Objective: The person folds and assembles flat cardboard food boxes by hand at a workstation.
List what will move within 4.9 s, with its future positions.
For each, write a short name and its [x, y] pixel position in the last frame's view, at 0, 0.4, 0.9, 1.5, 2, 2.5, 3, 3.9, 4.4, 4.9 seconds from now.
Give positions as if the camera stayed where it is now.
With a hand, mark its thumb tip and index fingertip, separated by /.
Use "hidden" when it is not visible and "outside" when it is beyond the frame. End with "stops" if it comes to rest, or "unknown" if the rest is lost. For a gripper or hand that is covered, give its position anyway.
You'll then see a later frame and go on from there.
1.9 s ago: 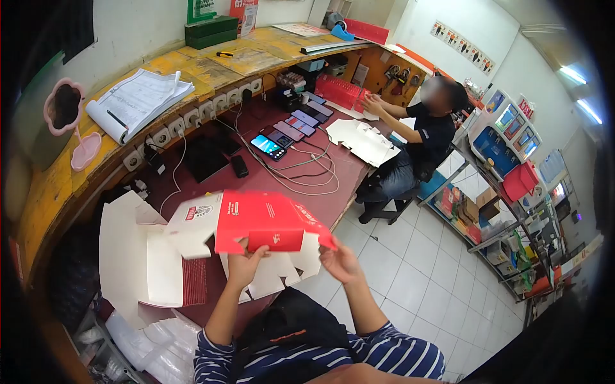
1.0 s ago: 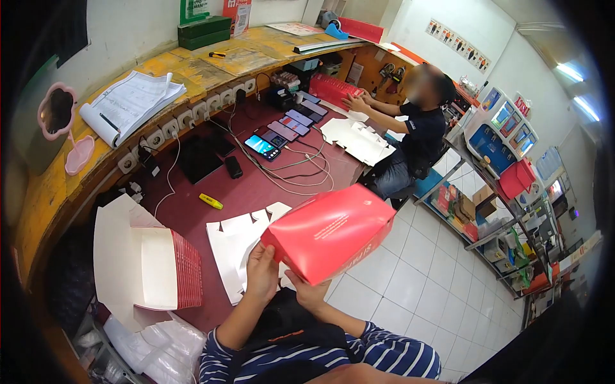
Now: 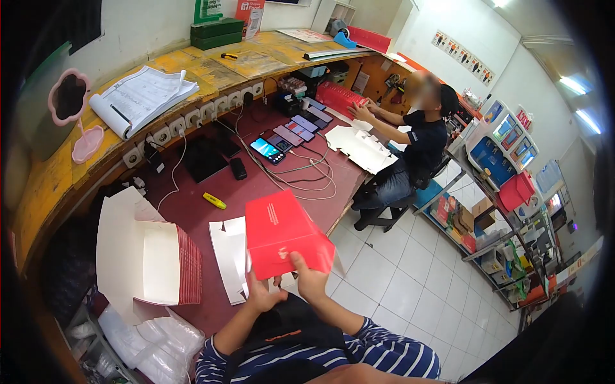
red and white cardboard food box: [283, 235] [272, 225] [282, 230] [284, 257] [166, 240] [135, 260] [167, 271] [154, 270] [148, 254] [150, 247]
left hand: [269, 268]/[269, 253] [259, 255]/[256, 249] [246, 261]/[251, 261] [256, 280]/[237, 261] [172, 309]/[159, 300] [164, 315]/[160, 312] [165, 313]/[155, 305] [175, 316]/[170, 315] [170, 311]/[167, 307] [174, 312]/[170, 310]
right hand: [302, 248]/[309, 239] [301, 245]/[305, 237] [284, 255]/[284, 248] [257, 294]/[254, 273] [203, 308]/[199, 306] [173, 318]/[175, 312] [197, 339]/[198, 331] [171, 324]/[173, 315] [174, 303]/[172, 296] [156, 300]/[160, 295]

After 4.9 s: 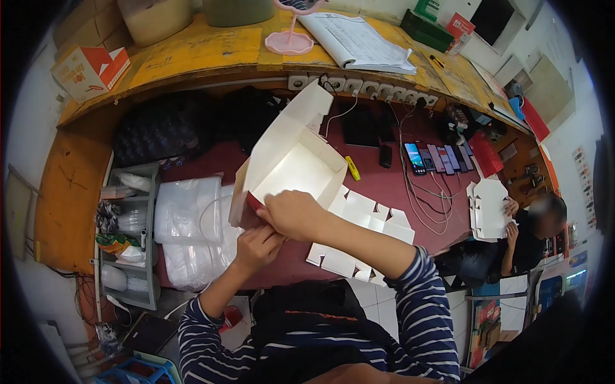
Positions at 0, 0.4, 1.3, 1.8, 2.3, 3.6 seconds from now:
red and white cardboard food box: [293, 168] [294, 163] [302, 177] [303, 173] [262, 167] [269, 172]
red and white cardboard food box: [365, 221] [365, 221] [365, 221] [365, 221] [365, 221] [386, 224]
stack of nested red food boxes: hidden hidden [319, 216] [324, 206] [291, 202] [287, 202]
left hand: [278, 237]/[277, 234] [254, 212]/[256, 201] [309, 234]/[294, 215] [302, 224]/[287, 216] [268, 218]/[241, 206] [364, 232]/[362, 234]
right hand: [275, 217]/[281, 216] [268, 208]/[273, 207] [304, 138]/[315, 139] [309, 132]/[323, 143] [271, 131]/[286, 133] [347, 273]/[341, 272]

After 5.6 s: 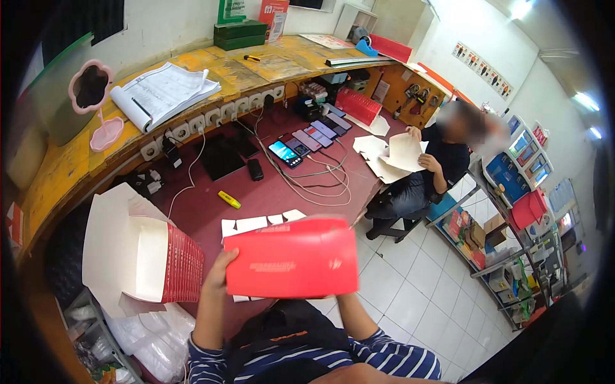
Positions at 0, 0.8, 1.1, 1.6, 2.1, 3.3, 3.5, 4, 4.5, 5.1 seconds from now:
red and white cardboard food box: [291, 257] [277, 239] [259, 221] [257, 236] [260, 238] [263, 236] [270, 242] [257, 237] [138, 268] [131, 264]
left hand: [233, 249]/[247, 246] [267, 266]/[262, 257] [245, 262]/[240, 253] [241, 262]/[231, 251] [252, 264]/[236, 248] [280, 290]/[272, 294] [260, 266]/[234, 239] [254, 264]/[226, 248] [162, 313]/[153, 309] [164, 314]/[161, 309]
right hand: [342, 258]/[321, 246] [279, 262]/[282, 253] [309, 247]/[304, 234] [288, 254]/[290, 238] [283, 256]/[283, 243] [278, 244]/[281, 231] [271, 250]/[277, 231] [248, 275]/[248, 256] [170, 325]/[166, 317] [162, 301]/[165, 295]

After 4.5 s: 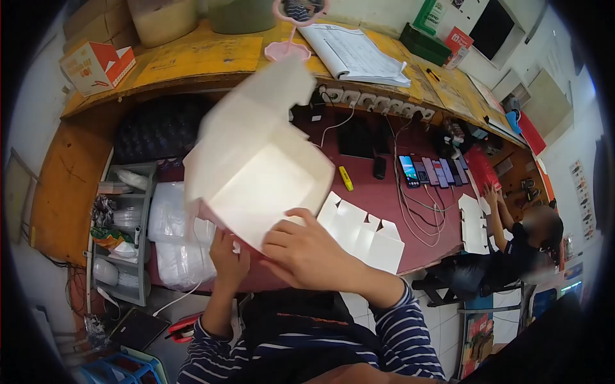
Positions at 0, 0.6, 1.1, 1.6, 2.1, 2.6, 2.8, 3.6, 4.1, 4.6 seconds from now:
red and white cardboard food box: [264, 187] [249, 177] [251, 173] [245, 180] [254, 179] [261, 178] stops
red and white cardboard food box: [357, 233] [357, 233] [357, 233] [357, 233] [357, 233] [356, 242] [357, 243] [412, 222] [398, 232] [396, 233]
stack of nested red food boxes: hidden hidden hidden [271, 215] [288, 204] [297, 206] stops
left hand: [247, 238]/[241, 229] [245, 240]/[249, 234] [232, 230]/[234, 221] [251, 227]/[218, 205] [263, 227]/[238, 219] [328, 275]/[339, 261] [339, 257]/[337, 256] [387, 254]/[388, 244] [383, 254]/[385, 244] [388, 258]/[391, 248]
right hand: [271, 259]/[273, 251] [260, 229]/[267, 226] [240, 220]/[245, 217] [253, 142]/[271, 143] [314, 125]/[310, 130] [347, 268]/[340, 271] [320, 284]/[323, 276] [422, 287]/[427, 279] [409, 270]/[410, 276] [402, 260]/[401, 259]

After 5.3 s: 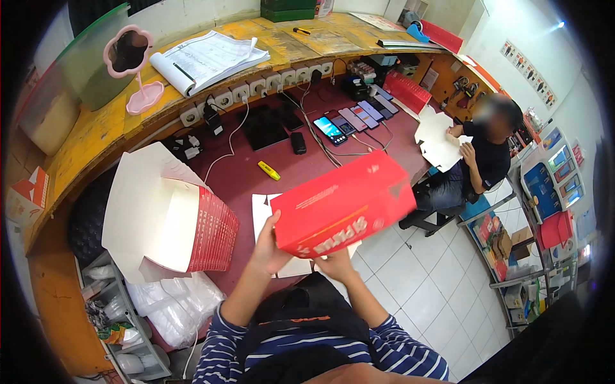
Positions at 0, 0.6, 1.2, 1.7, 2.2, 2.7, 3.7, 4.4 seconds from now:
red and white cardboard food box: [341, 204] [315, 211] [300, 204] [312, 210] [300, 222] [147, 237] [161, 218] [167, 216]
left hand: [278, 213]/[300, 211] [255, 241]/[279, 263] [294, 231]/[292, 224] [288, 234]/[291, 240] [273, 245]/[251, 220] [185, 283]/[176, 280] [164, 272]/[156, 261] [200, 260]/[173, 265]
right hand: [334, 245]/[335, 225] [343, 231]/[345, 217] [328, 225]/[336, 220] [319, 228]/[333, 208] [271, 266]/[272, 244] [177, 293]/[181, 286] [163, 260]/[167, 257] [173, 146]/[178, 146]

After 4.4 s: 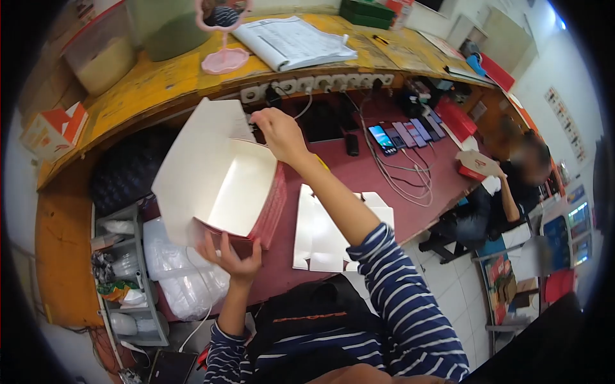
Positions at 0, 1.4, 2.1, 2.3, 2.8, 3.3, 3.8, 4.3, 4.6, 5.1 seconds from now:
red and white cardboard food box: [329, 235] [385, 210] [425, 219] [414, 216] [407, 228] [381, 220] [396, 219] [372, 201] [377, 205] [359, 212]
left hand: [255, 236]/[226, 236] [392, 236]/[388, 218] [382, 233]/[378, 235] [378, 232]/[374, 232] [356, 207]/[372, 210] [324, 199]/[352, 200] [355, 231]/[370, 230] [362, 227]/[359, 212] [363, 228]/[365, 216] [350, 231]/[350, 236]
right hand: [259, 114]/[258, 117] [413, 243]/[418, 243] [410, 253]/[423, 243] [422, 248]/[433, 236] [408, 259]/[402, 240] [427, 242]/[423, 235] [407, 238]/[415, 230] [406, 234]/[410, 222] [393, 233]/[396, 220] [372, 237]/[382, 219]

